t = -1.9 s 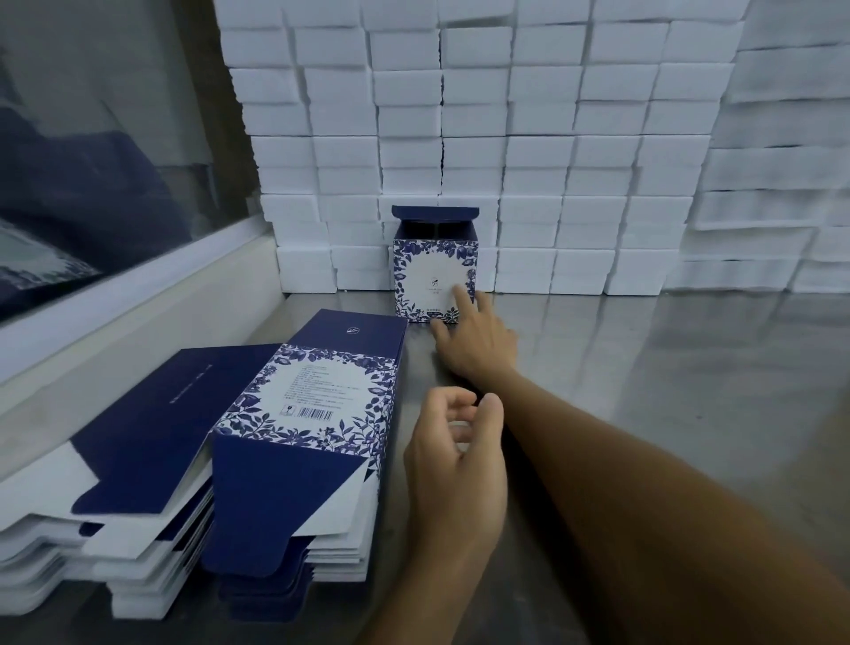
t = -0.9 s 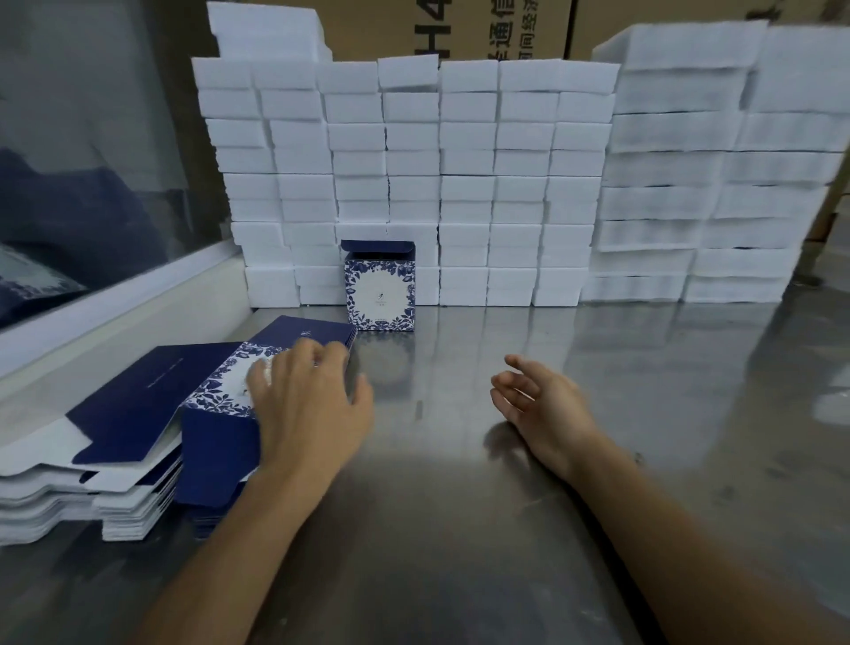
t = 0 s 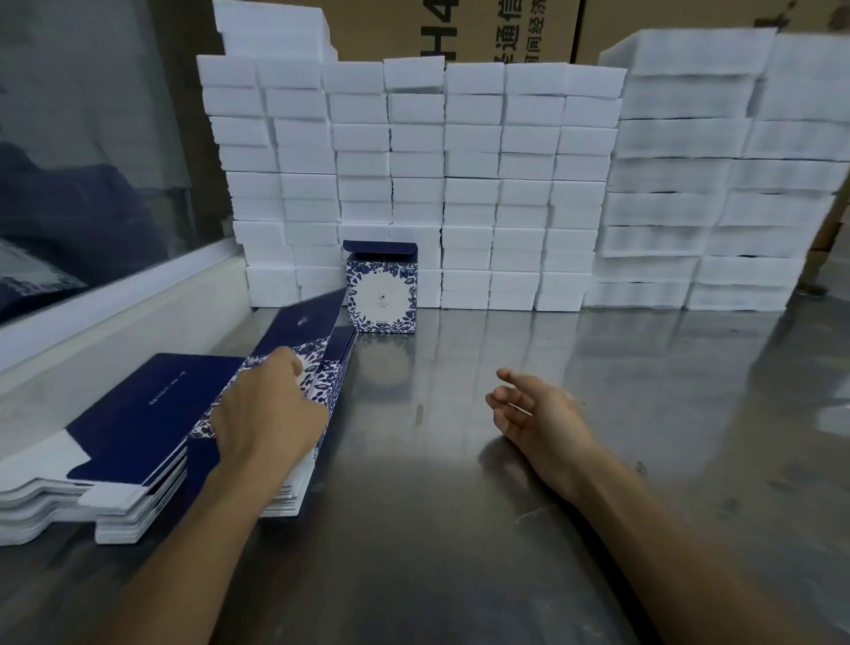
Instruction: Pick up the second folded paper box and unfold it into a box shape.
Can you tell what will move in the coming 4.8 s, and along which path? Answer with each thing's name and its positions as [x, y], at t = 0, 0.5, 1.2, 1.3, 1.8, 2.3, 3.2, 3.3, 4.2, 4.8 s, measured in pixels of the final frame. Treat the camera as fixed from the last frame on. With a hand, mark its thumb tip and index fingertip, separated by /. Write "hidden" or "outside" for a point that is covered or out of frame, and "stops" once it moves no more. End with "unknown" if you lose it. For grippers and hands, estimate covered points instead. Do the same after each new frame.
navy blue floral paper box: [226, 395] [243, 293] [451, 386] [455, 393] [453, 423] [464, 407] [445, 388] [446, 398] [448, 411] [454, 390]
left hand: [298, 403]/[295, 365] [321, 345]/[365, 329] [372, 369]/[333, 334] [382, 381]/[345, 340] [405, 419]/[394, 403] [395, 387]/[390, 390] [388, 362]/[419, 362] [406, 369]/[432, 363] [402, 370]/[401, 340] [430, 382]/[409, 342]
right hand: [504, 375]/[492, 374] [493, 360]/[473, 369] [543, 368]/[520, 376] [546, 370]/[526, 378] [503, 410]/[533, 401] [545, 367]/[527, 382] [444, 445]/[452, 376] [434, 475]/[442, 397] [435, 482]/[451, 352] [452, 381]/[429, 360]

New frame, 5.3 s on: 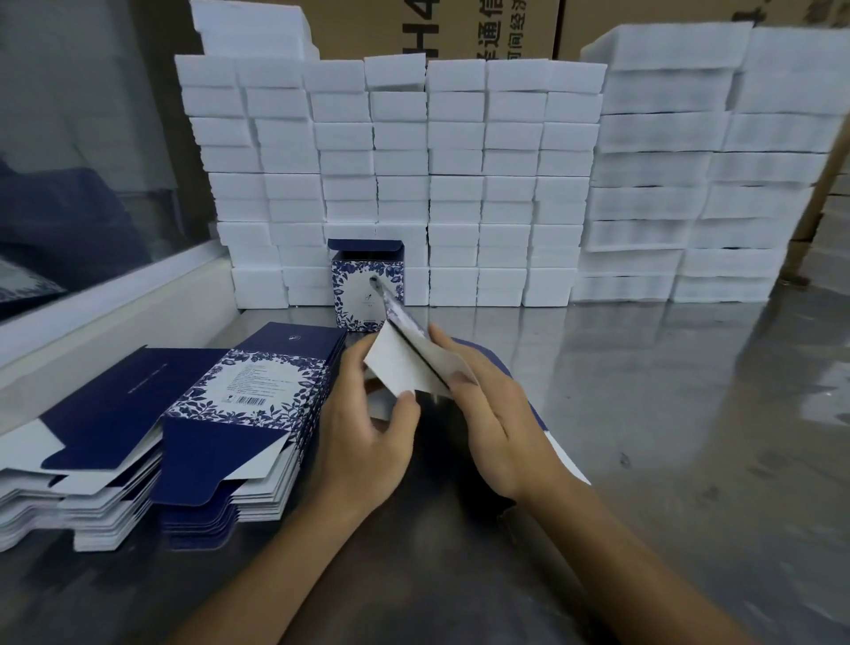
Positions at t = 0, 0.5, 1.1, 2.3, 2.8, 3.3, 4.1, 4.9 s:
navy blue floral paper box: [428, 372] [406, 348] [433, 367] [427, 357] [420, 361] [422, 354] [419, 345] [418, 353]
left hand: [413, 389]/[394, 332] [421, 381]/[393, 363] [365, 372]/[360, 388] [356, 370]/[369, 373] [395, 394]/[384, 404] [381, 386]/[378, 415] [396, 389]/[400, 425] [389, 400]/[379, 440]
right hand: [457, 373]/[429, 326] [435, 374]/[411, 321] [496, 338]/[485, 328] [468, 423]/[465, 393] [464, 394]/[471, 395] [471, 373]/[467, 420] [452, 376]/[447, 418] [488, 378]/[481, 409]

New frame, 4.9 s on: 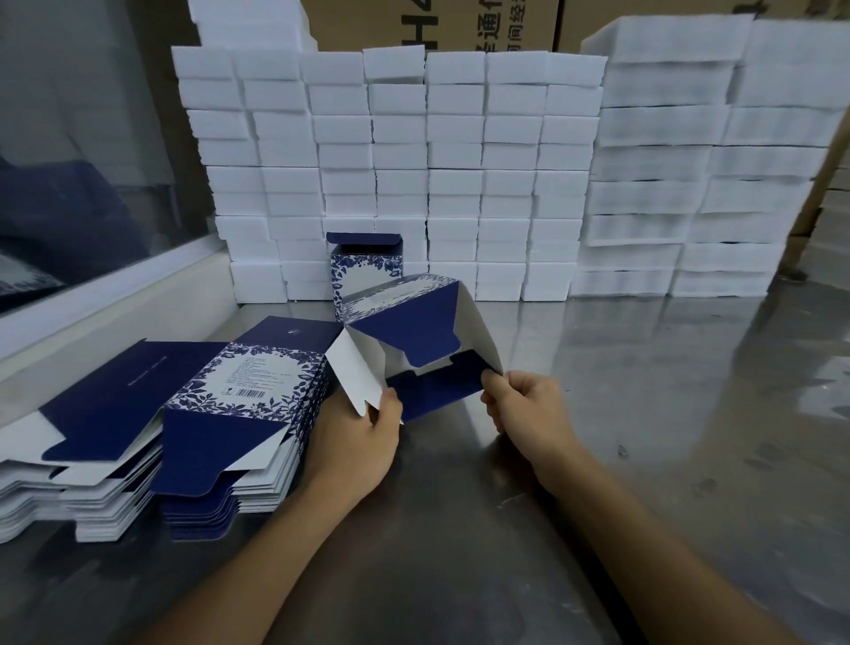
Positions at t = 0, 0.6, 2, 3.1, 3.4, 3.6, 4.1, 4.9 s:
navy blue floral paper box: [417, 346] [426, 355] [412, 366] [426, 362] [447, 365] [439, 367] [426, 360] [435, 361]
left hand: [389, 392]/[379, 432] [425, 394]/[393, 328] [394, 340]/[385, 364] [410, 357]/[405, 350] [403, 364]/[394, 342] [401, 375]/[382, 400] [386, 369]/[362, 397] [414, 417]/[410, 415]
right hand: [487, 371]/[480, 402] [471, 370]/[476, 318] [455, 371]/[457, 370] [462, 361]/[483, 306] [498, 328]/[489, 340] [490, 329]/[485, 347] [465, 348]/[477, 349] [484, 342]/[495, 342]

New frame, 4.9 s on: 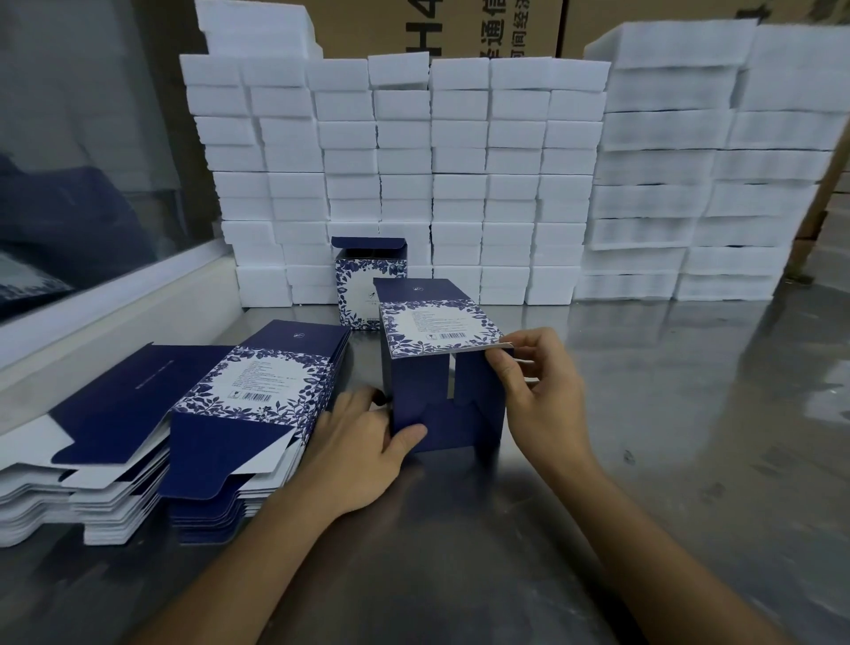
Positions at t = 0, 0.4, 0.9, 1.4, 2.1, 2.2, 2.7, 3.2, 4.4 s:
navy blue floral paper box: [440, 366] [435, 365] [426, 370] [433, 365] [435, 366] [435, 367] [435, 364] [433, 365] [429, 340]
left hand: [419, 422]/[415, 419] [404, 436]/[382, 455] [399, 370]/[394, 333] [402, 365]/[405, 350] [407, 377]/[402, 343] [408, 381]/[403, 343] [410, 383]/[401, 341] [420, 402]/[370, 328] [401, 364]/[383, 355]
right hand: [489, 347]/[500, 347] [509, 343]/[497, 343] [484, 362]/[481, 345] [423, 378]/[415, 353] [459, 369]/[455, 347] [460, 368]/[456, 351] [486, 354]/[486, 337] [458, 379]/[485, 329] [498, 378]/[494, 372]

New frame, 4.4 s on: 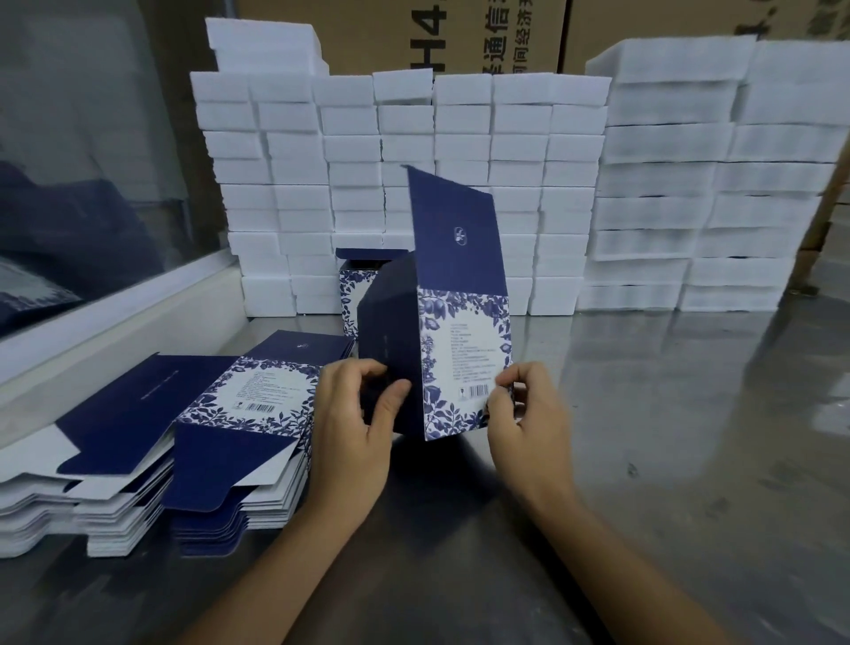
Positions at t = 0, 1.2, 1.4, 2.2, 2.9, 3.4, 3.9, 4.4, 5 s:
navy blue floral paper box: [432, 352] [450, 365] [448, 376] [437, 367] [443, 392] [447, 393] [415, 365] [405, 373] [413, 368]
left hand: [404, 377]/[386, 367] [448, 453]/[394, 350] [447, 456]/[400, 351] [441, 447]/[388, 351] [415, 390]/[389, 343] [434, 405]/[416, 338] [346, 358]/[347, 387] [341, 374]/[344, 410] [373, 379]/[373, 441]
right hand: [500, 390]/[497, 384] [527, 348]/[506, 402] [520, 373]/[535, 407] [476, 366]/[486, 427] [509, 343]/[490, 358] [415, 417]/[529, 315] [420, 444]/[473, 306] [418, 466]/[481, 309] [434, 452]/[484, 318]

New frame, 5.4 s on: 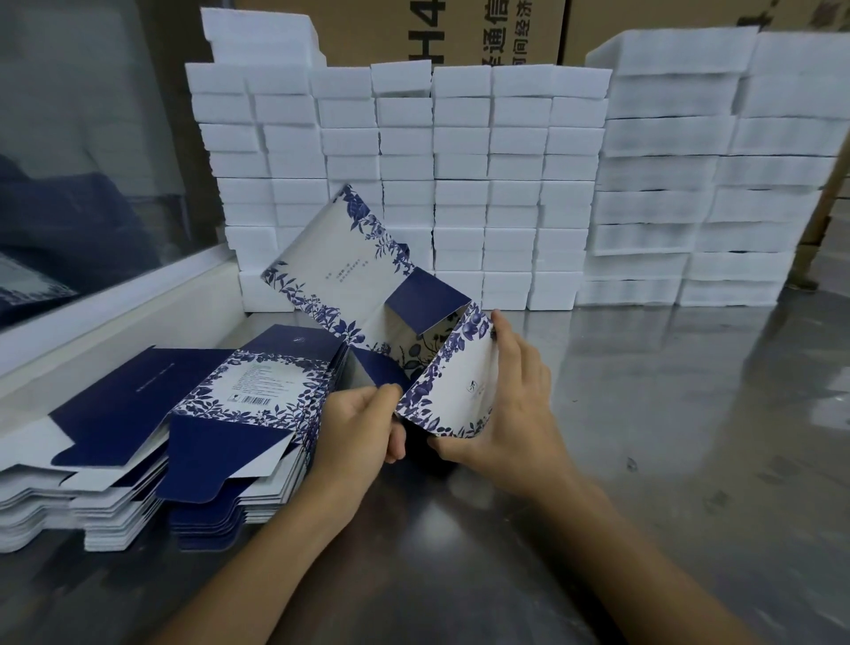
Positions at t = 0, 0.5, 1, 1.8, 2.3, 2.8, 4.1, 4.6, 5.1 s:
navy blue floral paper box: [418, 362] [432, 378] [440, 385] [443, 381] [440, 393] [444, 394] [449, 390] [440, 383] [430, 391]
left hand: [392, 387]/[389, 436] [358, 355]/[358, 350] [401, 367]/[352, 334] [394, 361]/[380, 313] [387, 364]/[394, 340] [407, 369]/[415, 345] [386, 367]/[395, 343] [438, 400]/[373, 314] [376, 378]/[387, 334]
right hand: [433, 438]/[493, 313] [424, 430]/[491, 325] [499, 357]/[485, 352] [492, 340]/[487, 334] [473, 352]/[467, 339] [436, 370]/[427, 363] [528, 347]/[518, 335] [452, 386]/[544, 305] [520, 336]/[531, 296]

